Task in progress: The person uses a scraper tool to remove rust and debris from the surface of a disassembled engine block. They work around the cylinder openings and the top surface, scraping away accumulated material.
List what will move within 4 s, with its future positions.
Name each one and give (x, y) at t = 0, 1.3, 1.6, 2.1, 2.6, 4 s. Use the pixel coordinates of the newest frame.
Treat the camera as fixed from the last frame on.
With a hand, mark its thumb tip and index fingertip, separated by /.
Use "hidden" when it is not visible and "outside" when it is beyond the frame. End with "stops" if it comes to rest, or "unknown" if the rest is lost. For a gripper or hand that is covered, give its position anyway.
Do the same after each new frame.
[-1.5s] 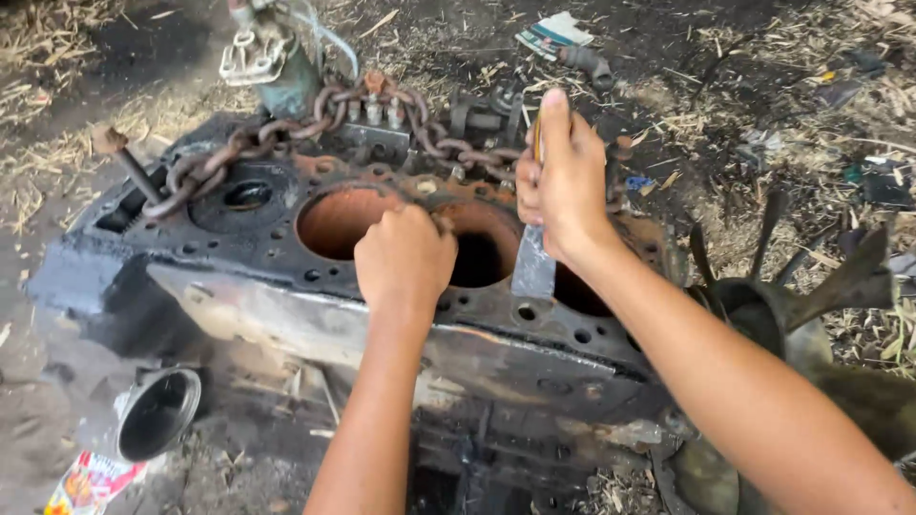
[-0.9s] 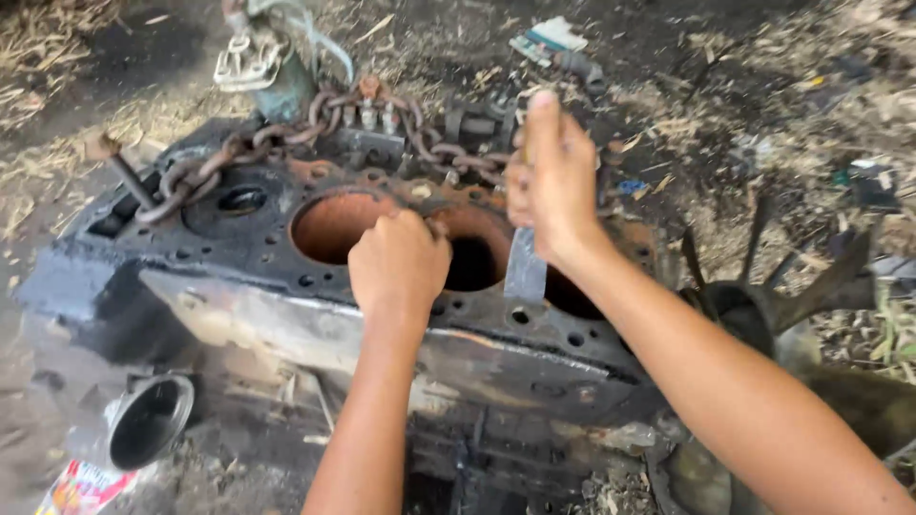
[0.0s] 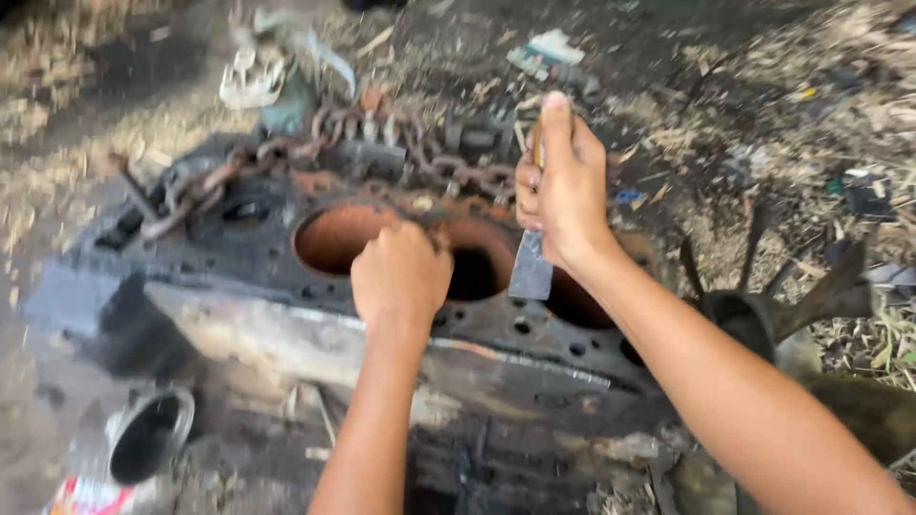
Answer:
right hand: (557, 98)/(537, 150) (551, 99)/(530, 147) (569, 91)/(535, 136) (582, 88)/(546, 144) (553, 111)/(541, 160) (559, 101)/(536, 149)

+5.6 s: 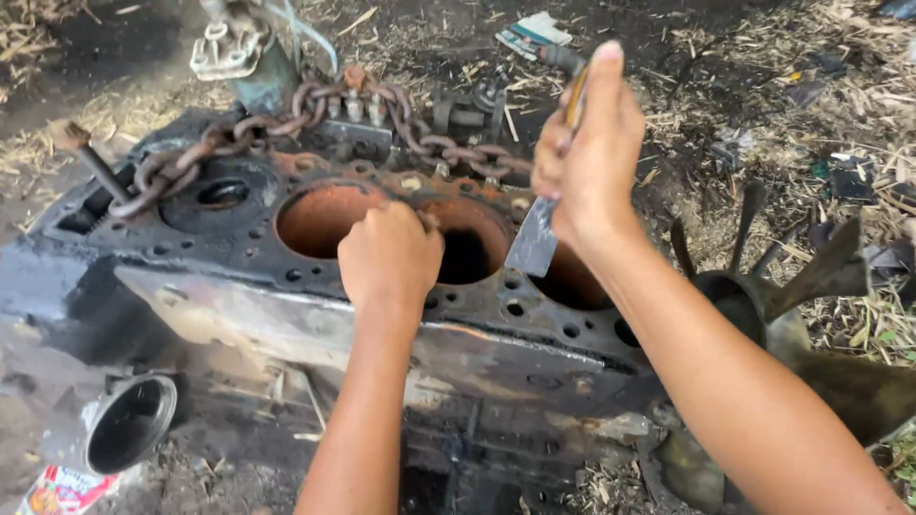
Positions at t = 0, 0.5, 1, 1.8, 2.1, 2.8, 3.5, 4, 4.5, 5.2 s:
metal scraper with yellow-brown handle: (557, 175) (544, 197) (544, 188) (560, 172) (544, 204) (547, 198) (550, 204) (555, 207) (543, 233) (523, 231)
right hand: (608, 57)/(571, 106) (588, 74)/(548, 141) (574, 71)/(548, 128) (606, 55)/(570, 106) (583, 86)/(547, 152) (570, 90)/(549, 138) (583, 95)/(571, 151) (585, 94)/(563, 146) (577, 125)/(547, 164) (551, 116)/(522, 159)

